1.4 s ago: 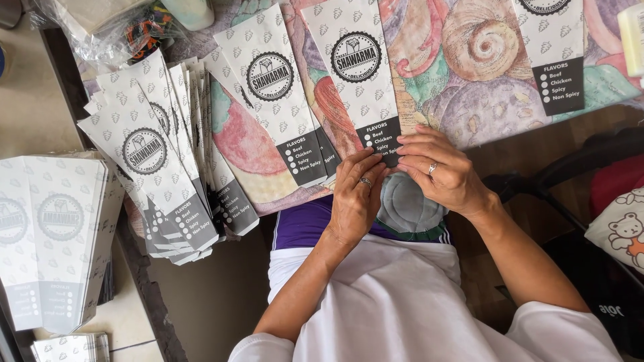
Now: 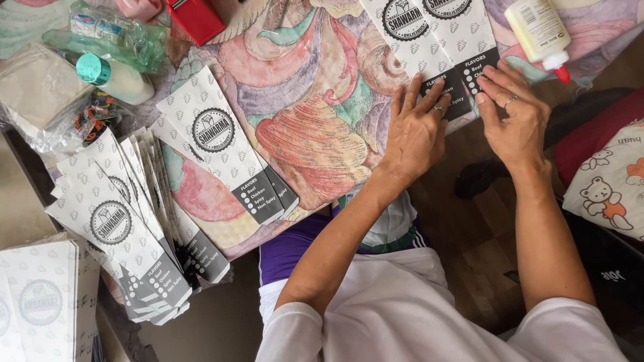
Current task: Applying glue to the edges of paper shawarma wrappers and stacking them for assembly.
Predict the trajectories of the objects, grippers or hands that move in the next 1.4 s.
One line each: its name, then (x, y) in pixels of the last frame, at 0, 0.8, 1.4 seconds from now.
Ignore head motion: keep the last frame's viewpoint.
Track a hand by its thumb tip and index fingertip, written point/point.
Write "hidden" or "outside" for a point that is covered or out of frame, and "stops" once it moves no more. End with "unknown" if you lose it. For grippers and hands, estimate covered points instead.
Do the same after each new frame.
printed paper shawarma wrapper: (458, 30) (438, 27) (438, 27)
printed paper shawarma wrapper: (222, 145) (222, 145) (247, 136)
left hand: (445, 121)/(447, 95) (251, 198)/(240, 167) (272, 185)/(246, 156)
right hand: (480, 90)/(479, 77) (440, 114)/(440, 101) (326, 202)/(312, 182)

